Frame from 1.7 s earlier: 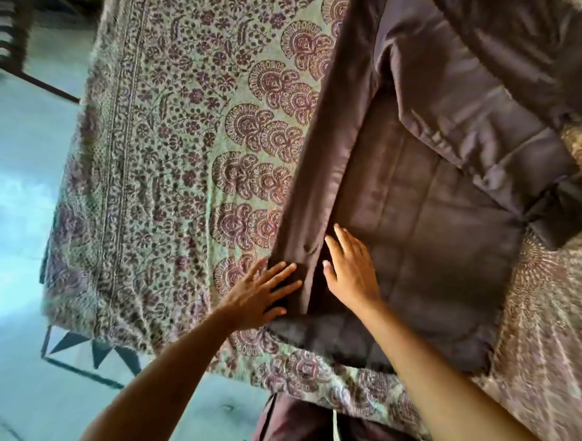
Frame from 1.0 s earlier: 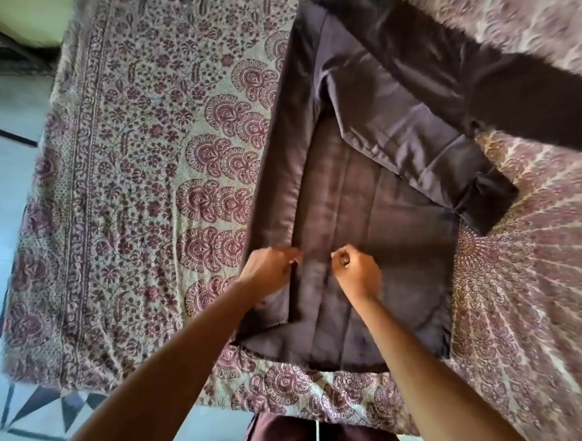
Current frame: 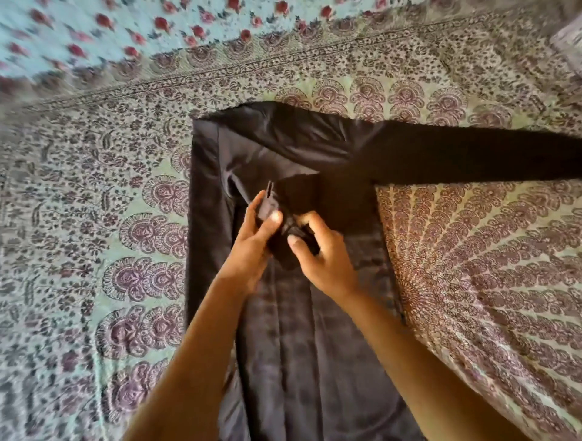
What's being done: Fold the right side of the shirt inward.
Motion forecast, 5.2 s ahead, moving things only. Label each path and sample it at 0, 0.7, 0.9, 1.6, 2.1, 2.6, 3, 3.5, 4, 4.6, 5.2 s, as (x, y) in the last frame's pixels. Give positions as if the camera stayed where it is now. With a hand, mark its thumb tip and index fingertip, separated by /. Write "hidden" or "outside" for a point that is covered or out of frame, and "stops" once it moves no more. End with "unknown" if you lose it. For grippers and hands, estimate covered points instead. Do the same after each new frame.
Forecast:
dark brown long-sleeved shirt: (296, 250) (287, 258) (292, 255) (294, 246) (290, 251) (301, 239) (308, 246) (302, 239) (308, 240) (303, 238) (294, 242)
left hand: (279, 213)/(273, 194) (186, 369)/(189, 378) (199, 398)/(193, 398) (218, 436)/(206, 438) (205, 385)/(192, 387) (198, 155)/(194, 154) (201, 152)/(194, 150) (195, 155)/(193, 145) (201, 130)/(197, 130) (213, 183)/(199, 185) (193, 228)/(195, 222)
right hand: (291, 235)/(294, 232) (241, 248)/(249, 243) (250, 280)/(272, 271) (248, 309)/(252, 307) (269, 281)/(284, 293) (230, 198)/(228, 188) (209, 194)/(212, 179) (213, 150)/(200, 138) (201, 173)/(201, 156) (223, 216)/(225, 203) (216, 370)/(216, 336)

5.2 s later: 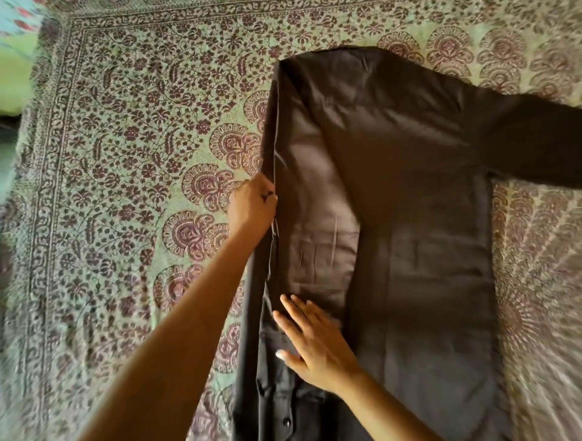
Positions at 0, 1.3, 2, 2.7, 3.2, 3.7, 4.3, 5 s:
dark brown long-sleeved shirt: (377, 232) (360, 244) (374, 240) (372, 228) (366, 231) stops
left hand: (270, 195)/(271, 189) outside (303, 231)/(298, 203) (302, 235)/(295, 207) (302, 239)/(296, 212) (304, 102)/(298, 76) (307, 146)/(309, 122) (307, 317)/(326, 293)
right hand: (278, 355)/(277, 317) outside/(269, 430) (349, 187)/(346, 189) (338, 164)/(342, 178) (311, 162)/(310, 139) (311, 175)/(326, 149) (320, 187)/(323, 161) (310, 214)/(303, 186)

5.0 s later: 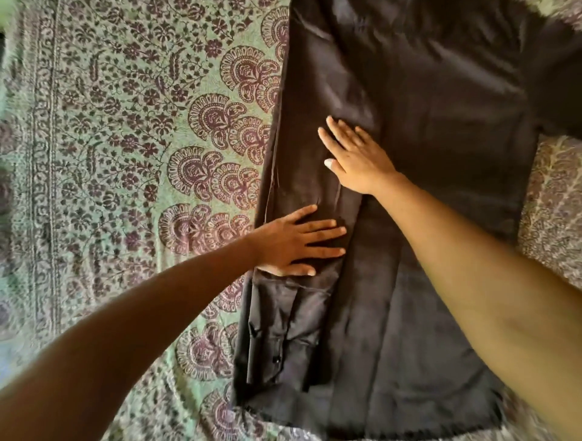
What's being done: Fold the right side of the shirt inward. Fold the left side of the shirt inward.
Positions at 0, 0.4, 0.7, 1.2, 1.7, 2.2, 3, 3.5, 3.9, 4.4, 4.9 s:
dark brown long-sleeved shirt: (391, 177) (391, 177) (391, 177) (391, 177) (391, 177) (391, 177) (382, 181) (356, 180) (341, 193) (353, 202) (356, 204)
left hand: (314, 265)/(336, 244) (296, 355)/(322, 328) (291, 364)/(313, 337) (267, 333)/(276, 295) (305, 340)/(306, 301) (484, 343)/(486, 318) (466, 353)/(460, 326) (405, 347)/(393, 335) (344, 366)/(351, 351) (359, 406)/(374, 402) (354, 383)/(362, 378)
right hand: (328, 159)/(323, 127) (320, 175)/(318, 141) (317, 218)/(314, 184) (317, 267)/(314, 234) (360, 305)/(370, 260) (578, 294)/outside (523, 151)/(508, 145) (410, 142)/(419, 118) (374, 163)/(388, 136) (430, 183)/(425, 164) (402, 289)/(430, 295)

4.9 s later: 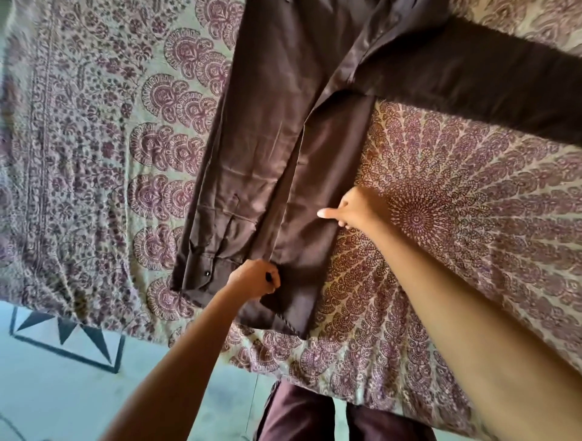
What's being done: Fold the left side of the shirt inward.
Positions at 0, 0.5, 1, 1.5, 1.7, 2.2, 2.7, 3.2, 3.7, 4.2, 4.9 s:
dark brown long-sleeved shirt: (291, 136) (288, 134) (288, 134) (310, 116) (297, 133) (300, 133) (291, 122) (288, 116) (299, 118) (296, 120) (299, 115)
left hand: (270, 286)/(279, 284) (266, 304)/(273, 295) (484, 153)/(488, 145) (512, 115)/(519, 47) (431, 12)/outside (324, 52)/(294, 35) outside outside outside outside (354, 6)/outside
right hand: (318, 212)/(343, 222) (341, 223)/(359, 228) outside outside outside (365, 97)/(358, 101) (347, 85)/(351, 69) (225, 38)/(216, 41) (359, 23)/outside (351, 19)/outside outside

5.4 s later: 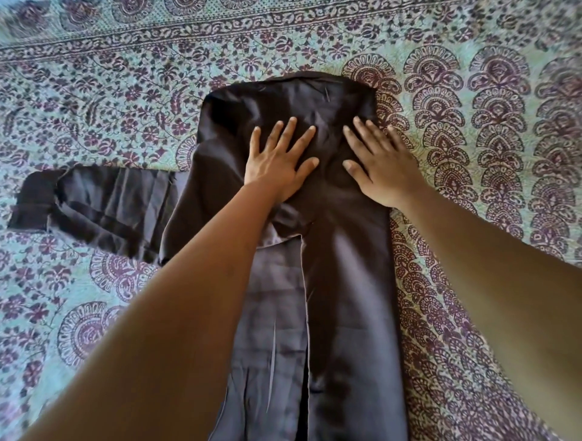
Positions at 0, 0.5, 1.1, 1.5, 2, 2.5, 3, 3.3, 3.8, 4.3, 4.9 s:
dark brown long-sleeved shirt: (296, 305) (296, 305) (296, 305) (296, 305) (296, 305) (296, 305) (316, 297) (286, 315) (294, 321) (289, 309) (286, 308)
left hand: (314, 157)/(311, 126) (340, 314)/(353, 281) outside/(385, 439) outside outside (68, 238)/(70, 228) (79, 208)/(53, 202) (144, 188)/(132, 153) outside outside outside
right hand: (348, 161)/(348, 128) (348, 199)/(343, 165) (362, 273)/(353, 233) (351, 388)/(340, 332) (349, 391)/(345, 344) (240, 219)/(261, 174) (244, 226)/(264, 191) (271, 170)/(265, 186) (372, 386)/(366, 360) outside outside

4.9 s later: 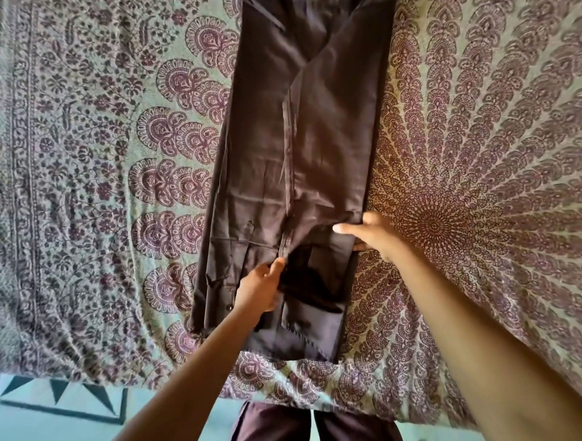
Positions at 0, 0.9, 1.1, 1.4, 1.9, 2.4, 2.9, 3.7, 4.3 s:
dark brown long-sleeved shirt: (296, 150) (295, 159) (298, 164) (298, 164) (298, 164) (298, 164) (298, 164) (298, 164) (306, 148)
left hand: (290, 262)/(278, 279) (283, 235)/(271, 232) (311, 116)/(308, 120) (350, 60)/(353, 35) (337, 75)/(335, 48) (336, 76)/(336, 49) (292, 17)/(294, 7) outside outside
right hand: (334, 227)/(343, 225) (354, 200)/(371, 220) (384, 124)/(381, 130) (380, 32)/(386, 4) outside (366, 8)/outside (349, 22)/outside (327, 28)/outside (327, 28)/outside

